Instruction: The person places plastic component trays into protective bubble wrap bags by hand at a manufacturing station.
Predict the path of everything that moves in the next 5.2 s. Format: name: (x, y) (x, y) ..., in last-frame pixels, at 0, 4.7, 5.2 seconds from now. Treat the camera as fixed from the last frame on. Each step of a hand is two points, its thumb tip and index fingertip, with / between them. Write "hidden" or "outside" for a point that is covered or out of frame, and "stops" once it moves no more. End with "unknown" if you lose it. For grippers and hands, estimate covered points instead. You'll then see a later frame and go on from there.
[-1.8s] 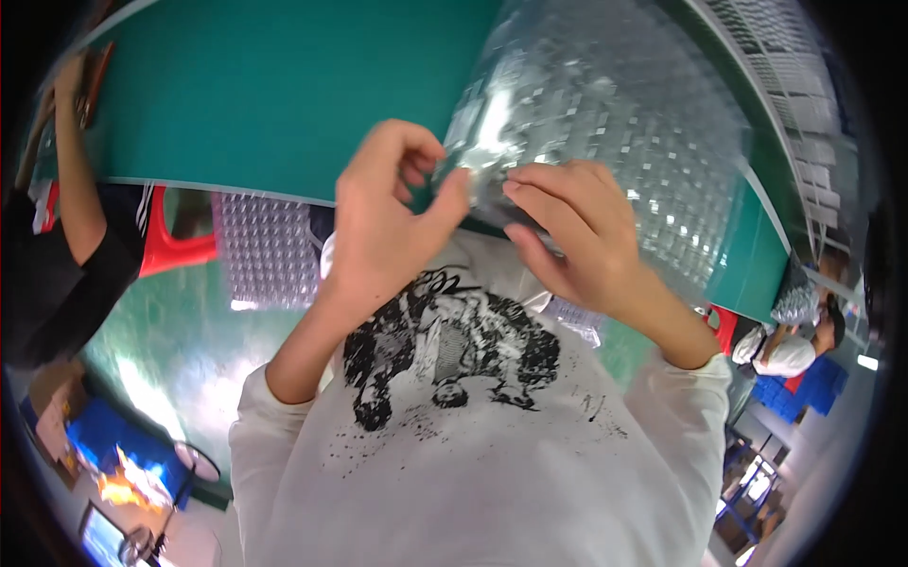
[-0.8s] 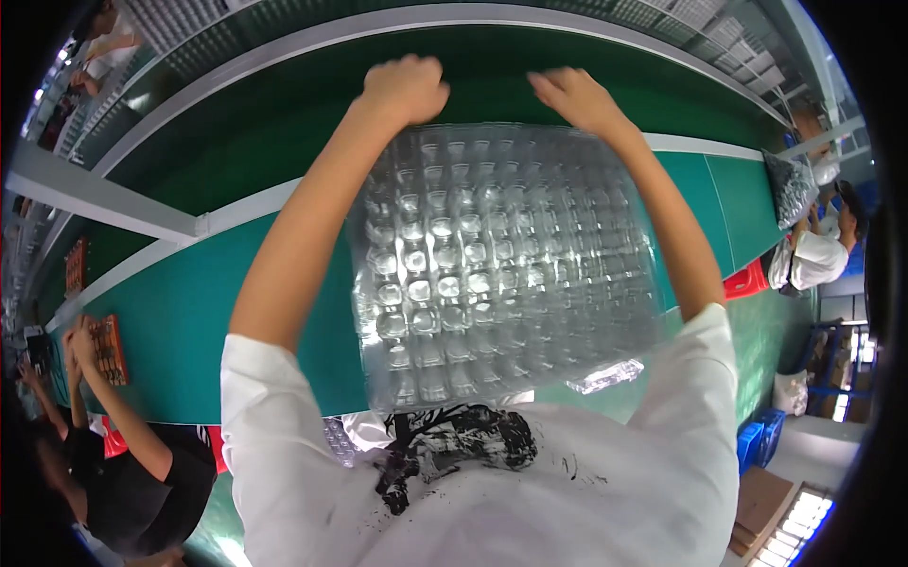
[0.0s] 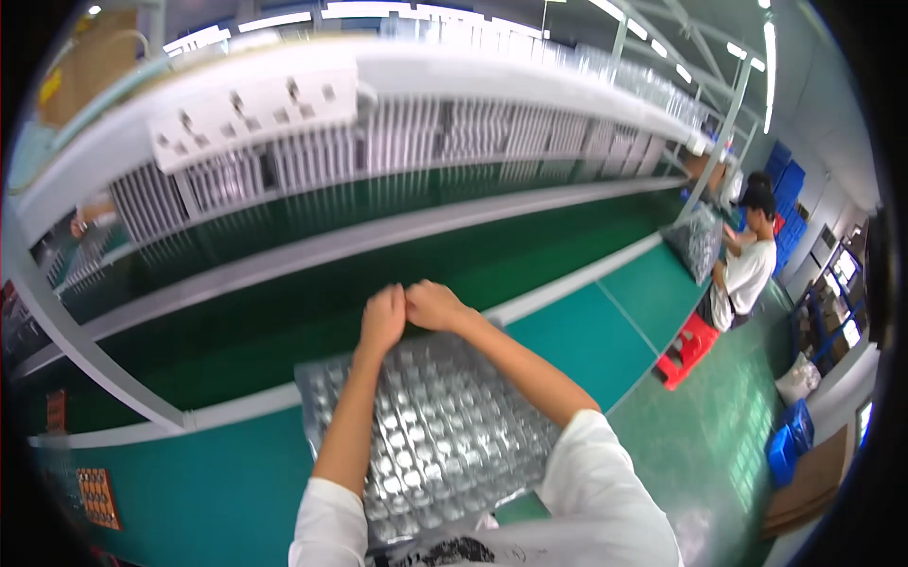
stack of clear plastic trays: (433, 432) (399, 519) (395, 518)
left hand: (400, 288)/(402, 301) (499, 522)/(498, 533) (492, 525)/(482, 539)

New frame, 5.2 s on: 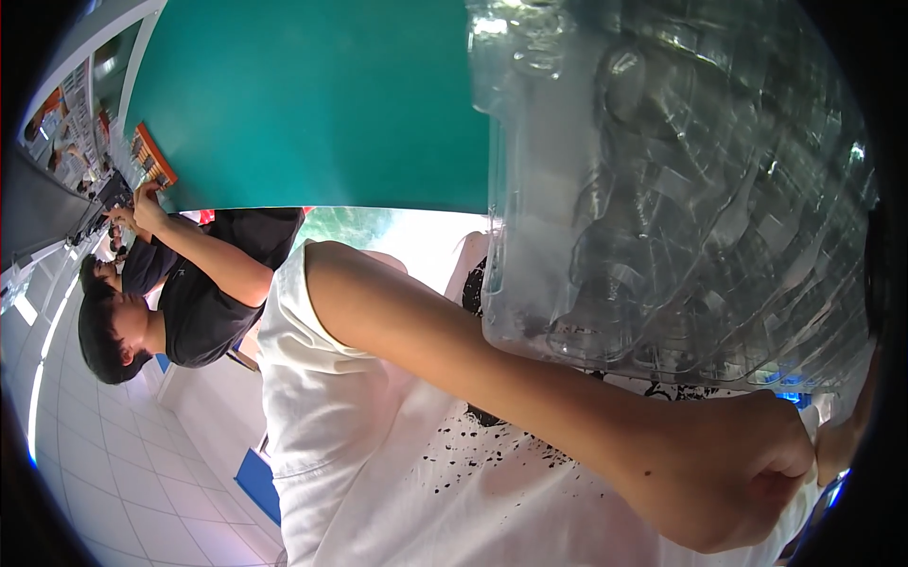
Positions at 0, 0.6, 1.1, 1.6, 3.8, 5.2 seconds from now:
stack of clear plastic trays: (667, 191) (779, 104) hidden hidden hidden hidden
left hand: (757, 505)/(730, 509) (672, 529)/(701, 516) (384, 153)/(217, 69) (604, 253)/(509, 81) unknown

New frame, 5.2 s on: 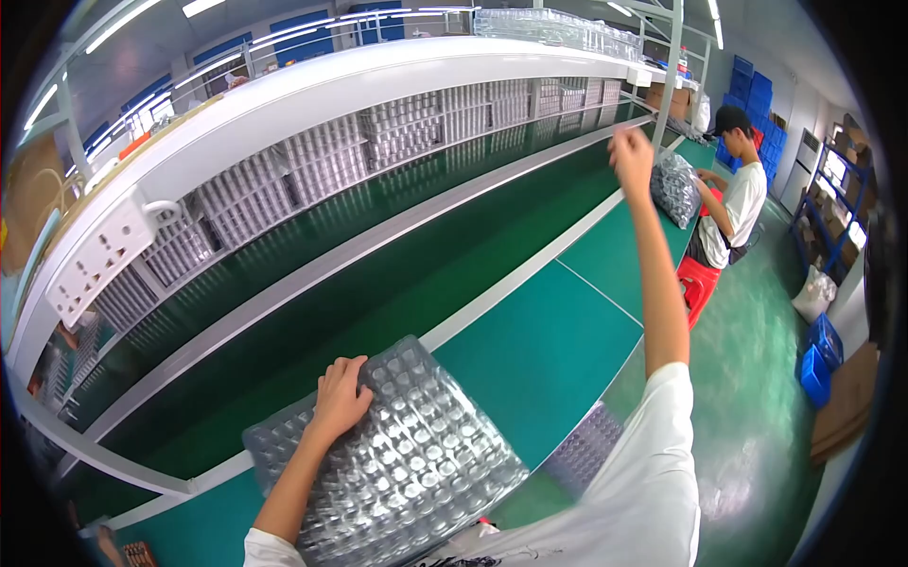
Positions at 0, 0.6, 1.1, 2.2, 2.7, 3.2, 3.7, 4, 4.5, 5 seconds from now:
nested clear plastic trays: hidden (541, 21) (548, 25) (711, 266) (436, 431) (329, 444) (367, 431) (349, 451) (337, 501) (432, 388)
single clear plastic tray: hidden hidden hidden (789, 219) (578, 302) (382, 391) (470, 386) stops
left hand: (372, 386)/(369, 359) (466, 386)/(468, 375) (471, 379)/(470, 373) (472, 349)/(473, 338) (237, 355)/(276, 340) (258, 452)/(243, 428) (246, 444)/(263, 438) (238, 452)/(253, 450) (213, 466)/(224, 459) (191, 349)/(206, 332)
right hand: (617, 131)/(614, 135) (584, 29)/(585, 2) (599, 49)/(606, 36) (799, 328)/(801, 329) (669, 451)/(684, 413) (517, 423)/(518, 412) (576, 384)/(567, 369) (514, 404)/(508, 374) (215, 471)/(219, 431) (196, 335)/(199, 283)

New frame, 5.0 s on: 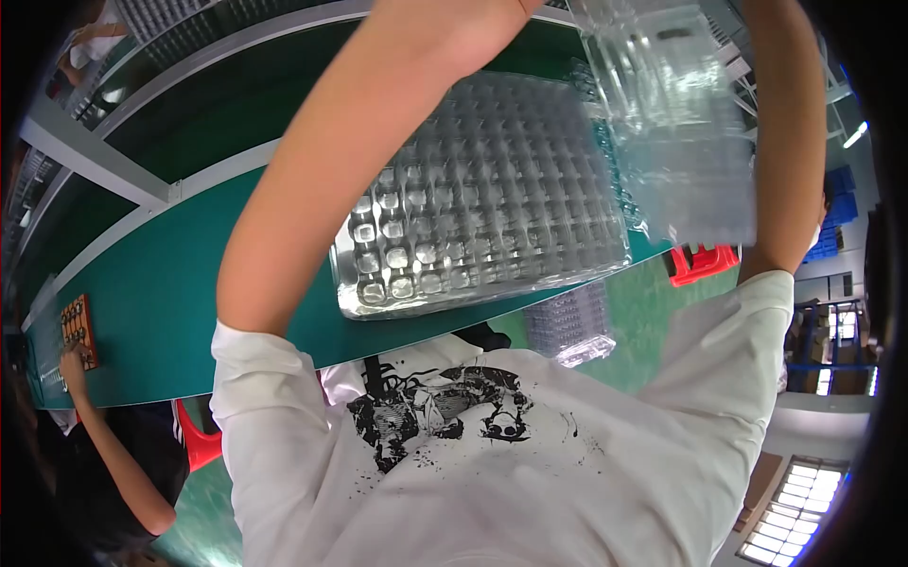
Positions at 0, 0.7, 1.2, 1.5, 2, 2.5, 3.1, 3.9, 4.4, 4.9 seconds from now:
nested clear plastic trays: (667, 113) (556, 157) (545, 168) (537, 161) (546, 150) (551, 160) (465, 182) (474, 192) (494, 221) (482, 224)
left hand: outside (455, 107)/(468, 116) (447, 105)/(462, 118) (450, 103)/(478, 108) (454, 115)/(478, 121) (437, 92)/(472, 109) (336, 124)/(346, 123) (357, 147)/(337, 145) (423, 209)/(418, 164) (462, 166)/(452, 119)
right hand: outside (548, 31)/(537, 1) (464, 91)/(454, 53) (470, 93)/(459, 51) (539, 43)/(527, 3) (464, 92)/(458, 49) (614, 122)/(618, 120) (608, 131)/(607, 119) (618, 138)/(616, 130) (546, 145)/(568, 105)

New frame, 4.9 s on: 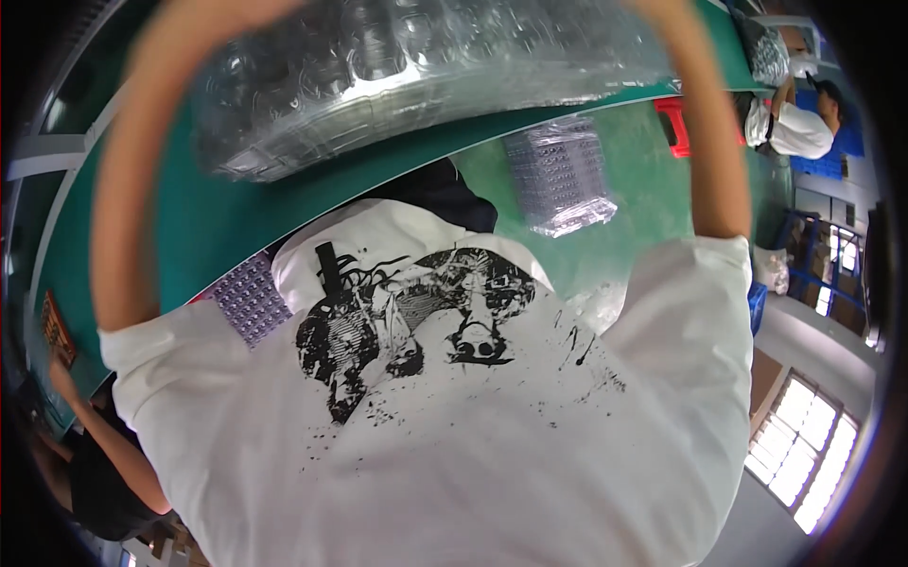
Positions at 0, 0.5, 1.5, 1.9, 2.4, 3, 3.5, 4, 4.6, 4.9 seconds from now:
nested clear plastic trays: (426, 57) (435, 23) (411, 41) (430, 20) (418, 37) (418, 33) (415, 21) hidden hidden hidden
single clear plastic tray: (655, 22) (655, 22) (655, 22) (655, 22) (655, 22) outside outside (383, 6) (308, 2) (307, 10)
right hand: outside outside outside (225, 209)/(170, 104) outside (595, 0)/outside outside (562, 86)/(464, 29) (560, 57)/(449, 3) outside

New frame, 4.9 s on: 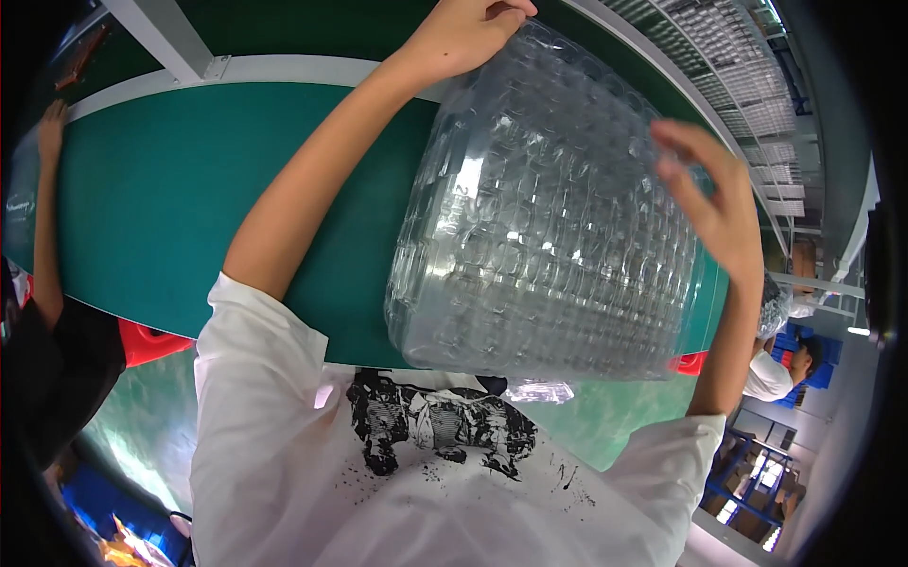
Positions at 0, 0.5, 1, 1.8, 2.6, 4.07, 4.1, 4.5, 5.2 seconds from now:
single clear plastic tray: (546, 220) (529, 212) (530, 213) (521, 243) (551, 212) (554, 224) stops
left hand: (522, 11)/(525, 10) (515, 15)/(511, 22) (514, 19)/(510, 28) (572, 144)/(560, 81) (494, 238)/(534, 174) (486, 243)/(521, 181) (488, 243)/(522, 180) (505, 242)/(529, 182) (512, 236)/(535, 176)
right hand: (667, 169)/(657, 127) (537, 11)/(551, 52) (516, 9)/(536, 56) (504, 10)/(514, 29) (466, 374)/(469, 340) (714, 57)/(713, 75) (724, 60)/(723, 79) (746, 82)/(740, 96) (617, 16)/(626, 34)

